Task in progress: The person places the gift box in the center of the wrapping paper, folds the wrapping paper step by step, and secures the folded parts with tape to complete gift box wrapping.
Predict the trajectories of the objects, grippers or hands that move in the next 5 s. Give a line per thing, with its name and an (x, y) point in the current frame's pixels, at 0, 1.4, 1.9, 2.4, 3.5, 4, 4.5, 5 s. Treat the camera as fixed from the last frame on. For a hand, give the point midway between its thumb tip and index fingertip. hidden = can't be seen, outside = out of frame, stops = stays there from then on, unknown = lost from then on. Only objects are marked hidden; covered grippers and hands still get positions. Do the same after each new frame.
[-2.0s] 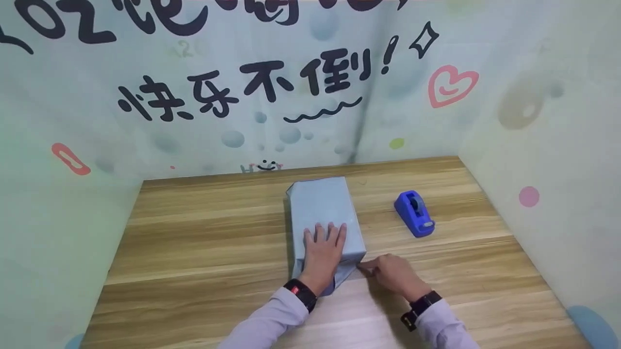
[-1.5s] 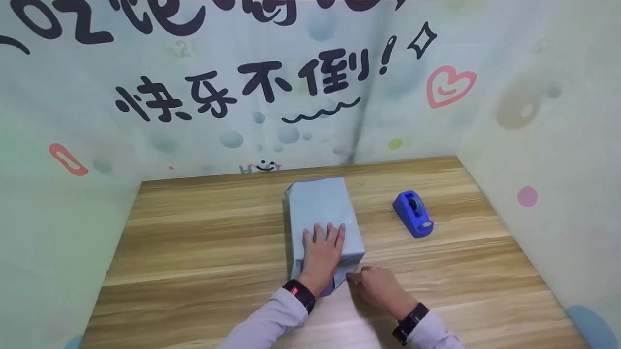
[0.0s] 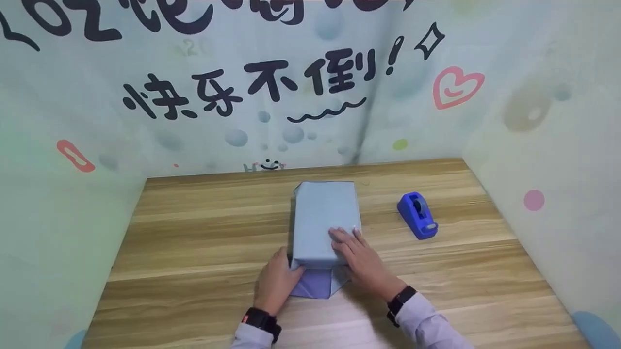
left hand: (296, 251) (297, 268) (294, 258) (299, 264) (298, 270) (300, 277) (317, 291) (309, 272)
right hand: (336, 246) (327, 261) stops

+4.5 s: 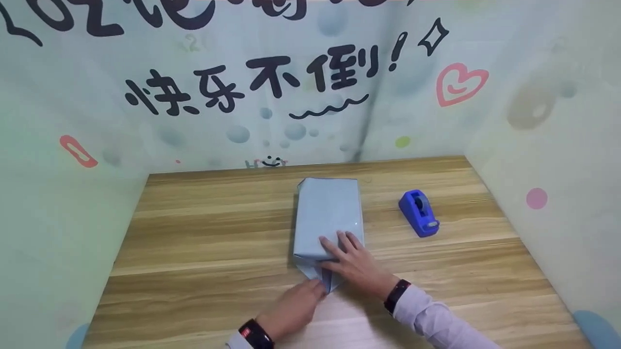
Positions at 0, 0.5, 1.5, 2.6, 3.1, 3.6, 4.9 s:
left hand: (318, 288) (310, 268) (313, 255) (327, 254) stops
right hand: (329, 258) (330, 259) (330, 253) (333, 256) (385, 221) (432, 216) (431, 205)

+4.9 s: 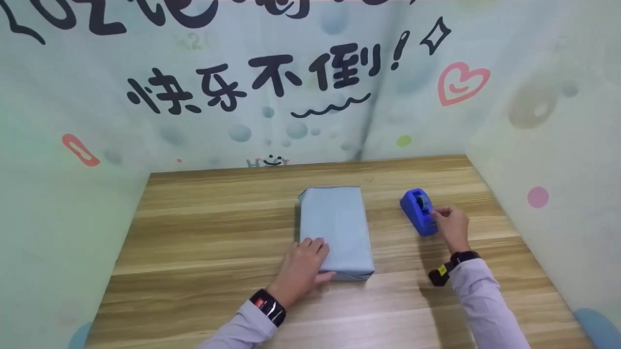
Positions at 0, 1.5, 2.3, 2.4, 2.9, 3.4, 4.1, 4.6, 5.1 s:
right hand: (433, 204) (436, 217) (438, 217) (439, 217) (407, 219) (365, 248) (336, 248) (340, 242) (329, 257)

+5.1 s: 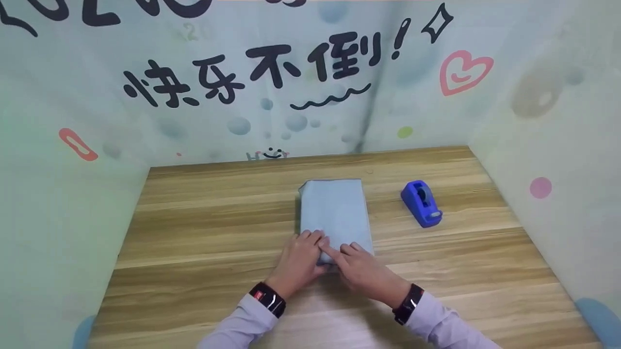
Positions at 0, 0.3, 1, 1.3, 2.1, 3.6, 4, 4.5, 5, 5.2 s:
gift box in light blue wrapping paper: (336, 224) (335, 225) (335, 224) (335, 224) (335, 225) (334, 226) (335, 227) (340, 234) (344, 245) (345, 244)
left hand: (328, 246) (329, 247) (329, 245) (329, 246) (327, 247) (317, 234) (305, 232) (303, 235) (308, 233) (311, 228)
right hand: (329, 249) (328, 249) (336, 248) (344, 244) (333, 252) (357, 230) (365, 234) (373, 250) (376, 235) (373, 230)

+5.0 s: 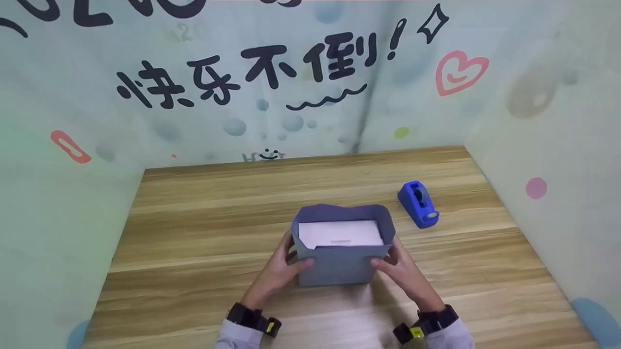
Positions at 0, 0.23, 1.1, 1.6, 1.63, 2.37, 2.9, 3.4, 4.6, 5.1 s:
right hand: (373, 236) (370, 231) (375, 226) (376, 227) (376, 226) (372, 234) (385, 206) (372, 227) (371, 227) (370, 222)

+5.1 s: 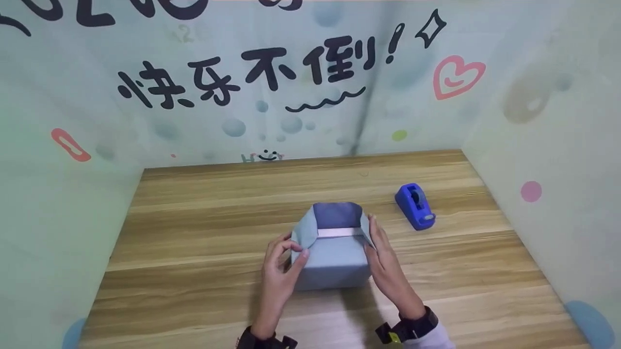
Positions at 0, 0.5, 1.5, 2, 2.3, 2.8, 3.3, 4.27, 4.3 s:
left hand: (301, 242) (299, 241) (311, 238) (312, 233) (309, 233) (313, 230) (322, 243) (356, 259) (356, 259)
right hand: (367, 222) (370, 221) (349, 228) (357, 226) (355, 232) (347, 228) (346, 228) (347, 215) (345, 212)

